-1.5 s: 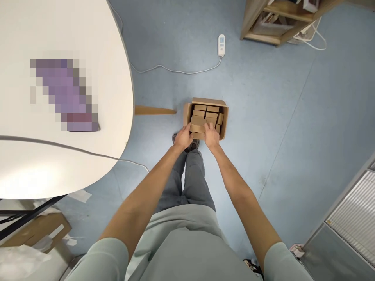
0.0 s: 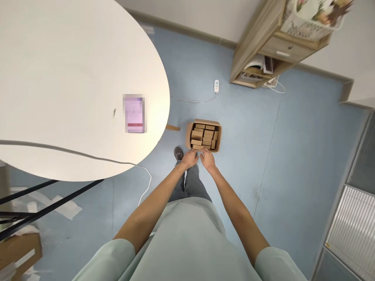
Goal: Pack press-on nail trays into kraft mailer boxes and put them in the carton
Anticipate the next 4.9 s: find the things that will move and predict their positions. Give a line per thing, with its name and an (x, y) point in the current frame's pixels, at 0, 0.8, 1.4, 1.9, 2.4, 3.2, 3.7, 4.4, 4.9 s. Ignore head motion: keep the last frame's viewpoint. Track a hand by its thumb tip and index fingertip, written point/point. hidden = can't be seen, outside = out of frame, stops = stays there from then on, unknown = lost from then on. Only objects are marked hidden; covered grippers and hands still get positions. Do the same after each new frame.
left hand: (197, 156)/(199, 152) (155, 189)/(162, 173) outside outside outside outside outside outside outside
right hand: (201, 154)/(197, 151) (179, 182)/(176, 183) (10, 279)/(22, 267) outside outside outside outside outside outside

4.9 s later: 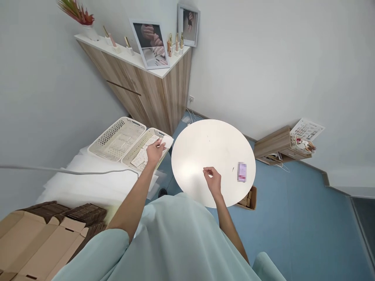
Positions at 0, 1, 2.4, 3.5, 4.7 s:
card of pink press-on nails: (162, 143) (210, 164) (211, 165) (205, 162) (207, 166)
left hand: (164, 143)/(164, 144) (208, 162)/(206, 163) (209, 167)/(207, 170) (209, 170)/(202, 155) (203, 160)/(201, 168)
right hand: (205, 170)/(203, 170) (215, 163)/(217, 161) (217, 161)/(214, 164) (208, 161)/(210, 161) (212, 168)/(209, 166)

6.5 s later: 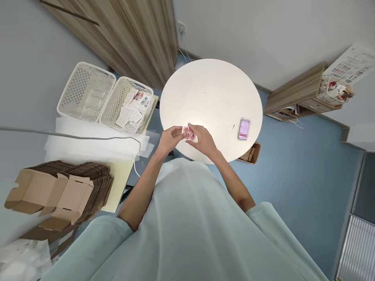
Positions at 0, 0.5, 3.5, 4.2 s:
card of pink press-on nails: (190, 134) (178, 134) stops
clear plastic hinged case: hidden hidden (84, 86) (182, 119)
left hand: (189, 133)/(184, 130) (167, 135)/(166, 132) (92, 94)/(95, 99) (179, 126)/(179, 128)
right hand: (185, 139)/(185, 123) (176, 139)/(174, 125) (142, 120)/(144, 123) (189, 123)/(191, 125)

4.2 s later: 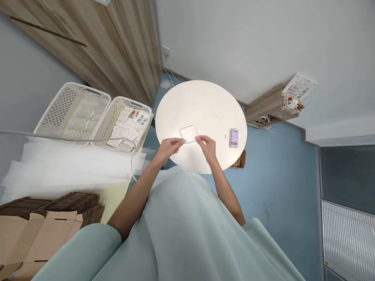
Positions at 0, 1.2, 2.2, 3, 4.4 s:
card of pink press-on nails: (175, 147) (175, 147) (175, 147) (175, 147) (199, 144)
clear plastic hinged case: (189, 133) (198, 151) (199, 151) (169, 155) (193, 144)
left hand: (187, 140)/(185, 143) (203, 155)/(199, 146) (196, 158)/(196, 146) (167, 153)/(163, 148) (191, 143)/(188, 137)
right hand: (196, 137)/(196, 139) (198, 159)/(199, 150) (204, 148)/(200, 152) (184, 146)/(186, 146) (202, 144)/(204, 141)

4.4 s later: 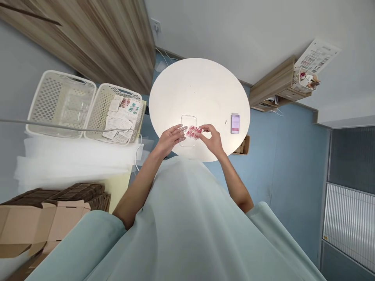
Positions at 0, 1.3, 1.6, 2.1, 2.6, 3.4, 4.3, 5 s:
card of pink press-on nails: (193, 133) (192, 142) (189, 140) (190, 138) (191, 141) (175, 142) stops
clear plastic hinged case: (188, 133) (192, 136) (189, 135) (190, 138) (192, 140) (175, 142) stops
left hand: (185, 132)/(183, 126) (188, 133)/(188, 128) (184, 132)/(184, 127) (185, 132)/(186, 124) (186, 133)/(187, 127) (173, 144)/(169, 142) (171, 149)/(169, 145) (121, 160)/(116, 155)
right hand: (196, 132)/(199, 129) (201, 120)/(199, 122) (199, 115)/(194, 119) (197, 144)/(198, 138) (195, 146)/(197, 151) (177, 145)/(181, 150) (178, 147)/(178, 150) (140, 155)/(141, 153)

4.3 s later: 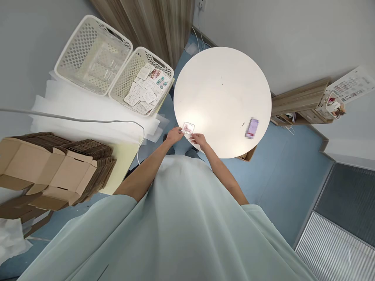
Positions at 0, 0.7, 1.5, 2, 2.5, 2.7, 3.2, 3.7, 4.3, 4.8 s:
white foam wrapping sheet: hidden (91, 116) (90, 116) (93, 119) (166, 104) (194, 108) (229, 117) (224, 120) (212, 125) (209, 125)
left hand: (184, 134)/(183, 130) (135, 129)/(132, 124) (123, 120)/(130, 118) (110, 120)/(111, 116) (165, 114)/(154, 106) (197, 119)/(188, 112) (230, 129)/(224, 125) (220, 124)/(213, 122) (194, 122)/(194, 119) (187, 134)/(192, 125)
right hand: (191, 134)/(191, 137) (156, 130)/(157, 129) (138, 128)/(138, 128) (104, 107)/(117, 103) (173, 109)/(179, 112) (200, 118)/(202, 120) (231, 129)/(222, 133) (229, 131)/(226, 130) (224, 129)/(224, 130) (223, 129)/(224, 129)

